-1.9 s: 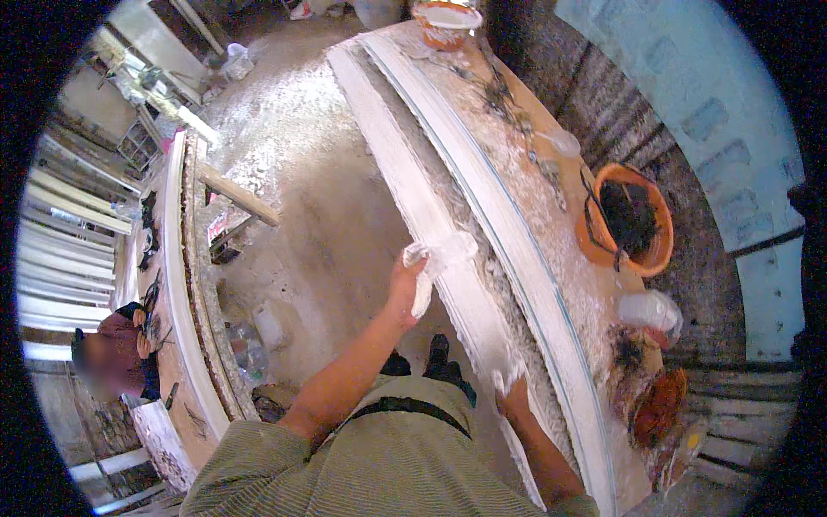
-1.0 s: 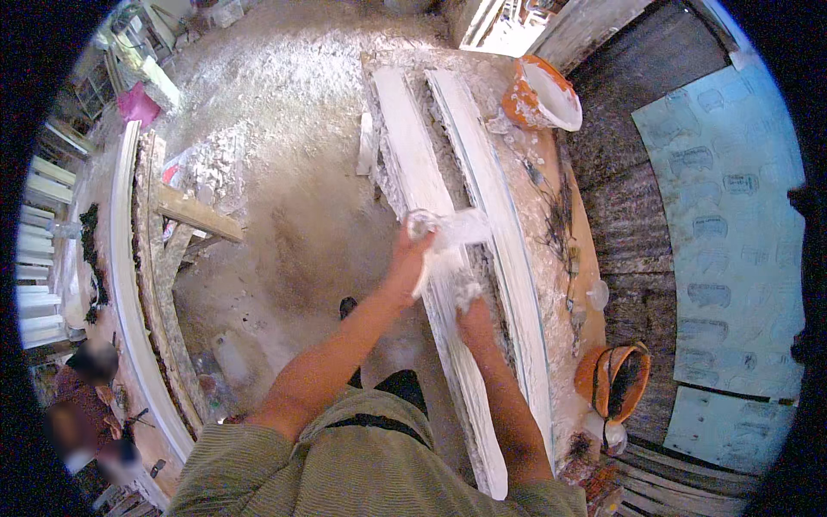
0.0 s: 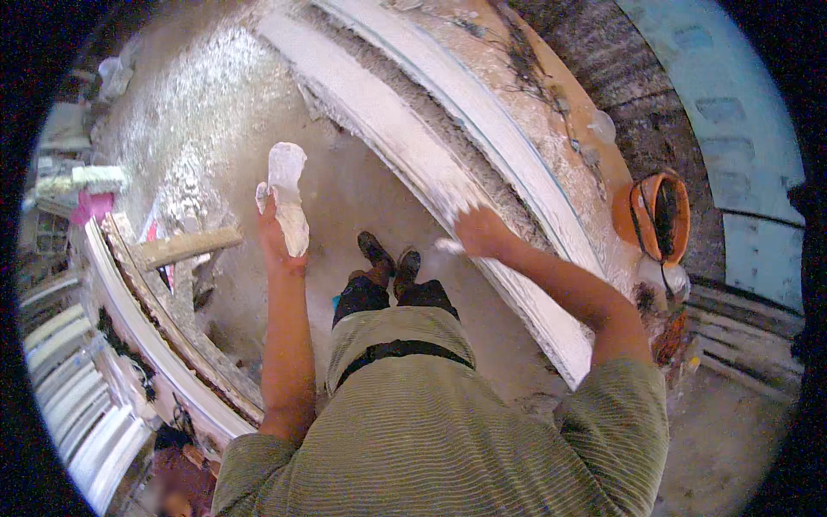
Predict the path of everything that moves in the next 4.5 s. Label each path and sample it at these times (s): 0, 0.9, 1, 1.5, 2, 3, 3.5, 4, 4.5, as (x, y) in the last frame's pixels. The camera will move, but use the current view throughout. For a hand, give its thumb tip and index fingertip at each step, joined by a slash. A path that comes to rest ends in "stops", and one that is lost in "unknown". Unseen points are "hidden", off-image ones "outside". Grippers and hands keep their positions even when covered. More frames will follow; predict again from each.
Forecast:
flat translucent plastic scraper: (286, 168) (250, 58) (248, 53) outside outside outside outside outside hidden
curved plaster-coated profile scraper: hidden (416, 8) (416, 8) (416, 8) (430, 15) outside outside (479, 87) (577, 213)
left hand: (270, 193)/(276, 186) (235, 73)/(239, 68) (229, 66)/(234, 62) (257, 3)/(258, 4) outside outside outside (466, 89)/(457, 89) (567, 222)/(555, 217)
right hand: (462, 242)/(464, 229) (320, 113)/(347, 106) (311, 104)/(338, 98) (400, 10)/(424, 14) (412, 21)/(430, 28) outside outside (487, 90)/(495, 89) (580, 215)/(579, 203)

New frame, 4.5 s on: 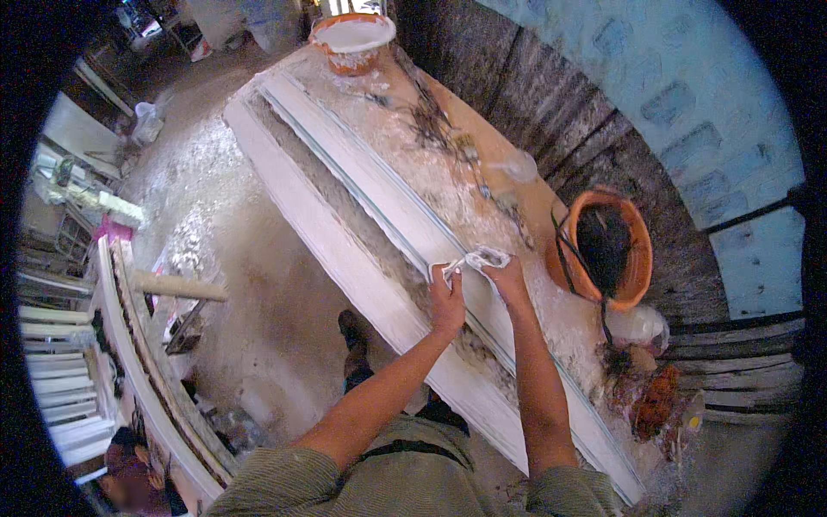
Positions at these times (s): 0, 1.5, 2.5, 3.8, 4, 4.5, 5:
curved plaster-coated profile scraper: (473, 261) (636, 476) (665, 481) (296, 307) (238, 246) (228, 140) (227, 94)
left hand: (458, 271)/(448, 269) (627, 488)/(622, 483) (662, 492)/(660, 484) (282, 341)/(285, 327) (221, 277)/(237, 269) (209, 152)/(221, 149) (211, 99)/(223, 97)
right hand: (476, 263)/(478, 250) (634, 480)/(637, 469) (646, 489)/(654, 477) (484, 251)/(489, 236) (446, 189)/(451, 182) (325, 160)/(339, 156) (330, 166)/(351, 177)

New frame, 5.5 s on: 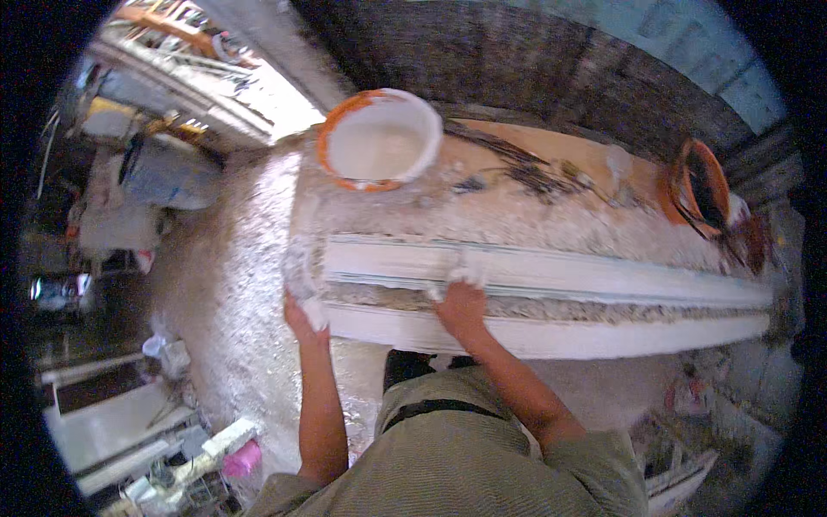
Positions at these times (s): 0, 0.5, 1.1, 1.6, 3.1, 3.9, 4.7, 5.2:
orange bucket of white plaster: (380, 140) (380, 140) (380, 140) (380, 140) (386, 141) (430, 215) (270, 346) (267, 383)
curved plaster-coated profile scraper: (298, 271) (295, 248) (322, 202) hidden hidden hidden hidden hidden
left hand: (290, 288)/(298, 272) (286, 253)/(286, 251) (332, 211)/(322, 208) (265, 302)/(256, 292) (358, 163)/(351, 161) (387, 255)/(366, 227) (249, 404)/(242, 384) (260, 440)/(253, 420)
right hand: (432, 295)/(459, 278) (511, 279)/(536, 275) (453, 231)/(482, 219) (402, 164)/(402, 136) (395, 185)/(398, 172) (442, 203)/(417, 208) (525, 242)/(530, 242) (361, 234)/(377, 227)

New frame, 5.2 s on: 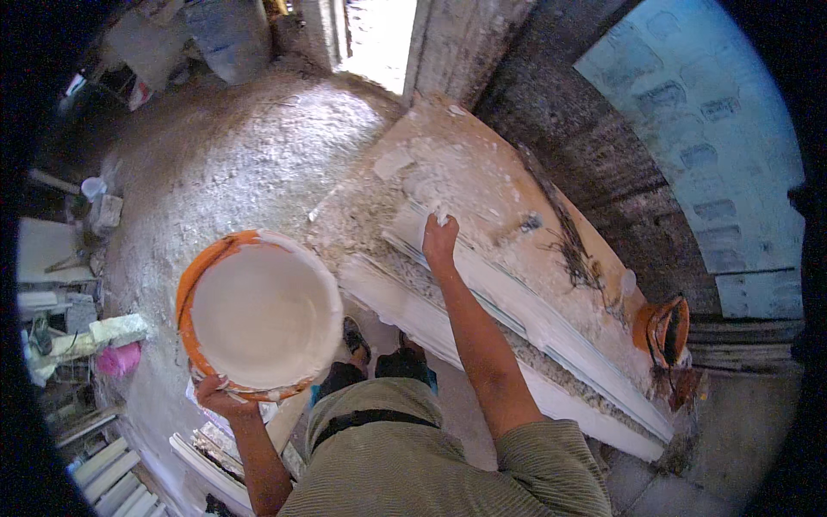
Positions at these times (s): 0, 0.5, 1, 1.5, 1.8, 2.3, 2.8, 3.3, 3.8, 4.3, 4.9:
orange bucket of white plaster: (260, 314) (276, 307) (330, 302) (421, 337) (467, 348) (511, 420) (514, 454) (591, 456) (657, 449) (657, 443) (656, 438)
left hand: (212, 379)/(205, 348) (243, 364)/(224, 330) (292, 337)/(267, 295) (337, 352)/(318, 299) (377, 378)/(351, 334) (436, 460)/(408, 428) (455, 493)/(432, 476) (549, 490)/(539, 479) (624, 458)/(621, 444) (627, 443)/(630, 435) (633, 454)/(634, 450)
right hand: (426, 216)/(436, 218) (399, 228)/(409, 212) (325, 286)/(331, 280) (464, 292)/(435, 292) (560, 315)/(553, 310) (626, 377)/(621, 373) (610, 352)/(599, 350) (651, 400)/(650, 400) (648, 416)/(654, 411) (626, 415)/(625, 407) (634, 421)/(631, 421)

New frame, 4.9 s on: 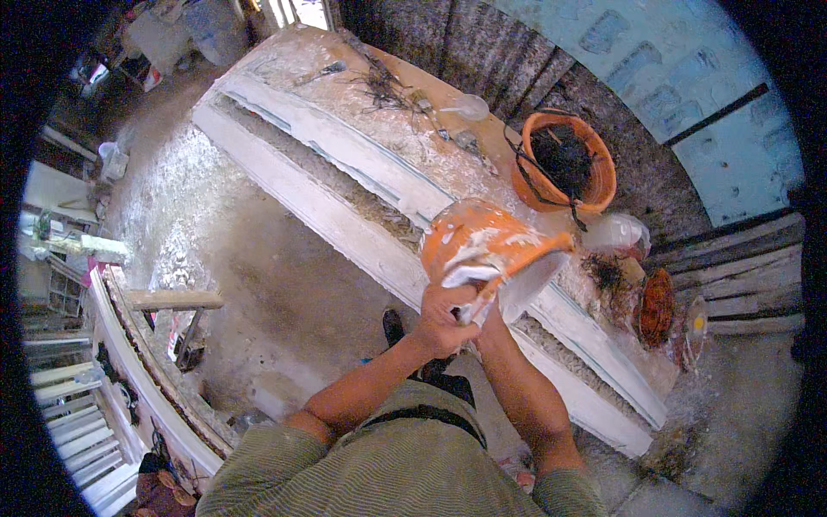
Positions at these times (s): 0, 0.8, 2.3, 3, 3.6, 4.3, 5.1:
orange bucket of white plaster: (494, 256) (468, 307) (434, 355) (404, 179) (383, 110) (333, 134) (218, 186)
left hand: (474, 328)/(470, 313) (430, 369)/(400, 349) (398, 418)/(367, 396) (385, 243)/(369, 206) (376, 158)/(373, 146) (321, 186)/(317, 164) (188, 227)/(188, 208)
right hand: (480, 264)/(464, 255) (617, 355)/(616, 349) (526, 255)/(533, 248) (456, 157)/(461, 143) (430, 184)/(419, 200) (374, 191)/(374, 185) (337, 133)/(328, 136)

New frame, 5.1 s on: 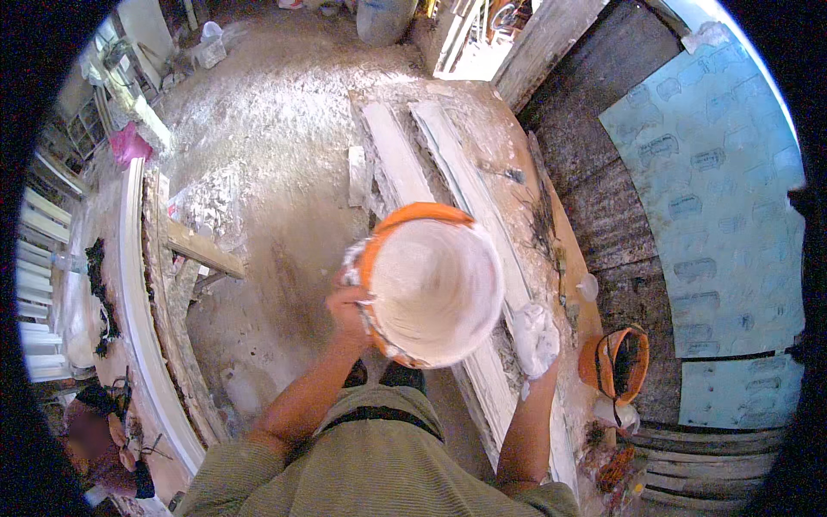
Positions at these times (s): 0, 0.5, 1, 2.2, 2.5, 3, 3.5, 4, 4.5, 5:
orange bucket of white plaster: (430, 284) (283, 202) (267, 154) (327, 54) (333, 59) (326, 53) (328, 58) (328, 78) (322, 90) (314, 131)
left hand: (367, 297)/(368, 268) (225, 242)/(225, 216) (209, 183)/(217, 169) (264, 66)/(282, 49) (262, 74)/(277, 55) (262, 75)/(272, 55) (272, 77)/(281, 62) (294, 97)/(298, 89) (281, 90)/(282, 77) (263, 121)/(269, 106)
right hand: (543, 309)/(539, 310) (444, 184)/(442, 190) (381, 109)/(390, 106) (315, 65)/(306, 74) (298, 64)/(303, 70) (324, 85)/(331, 81) (324, 86)/(334, 83) (318, 99)/(312, 93) (391, 112)/(389, 101) (432, 249)/(432, 248)

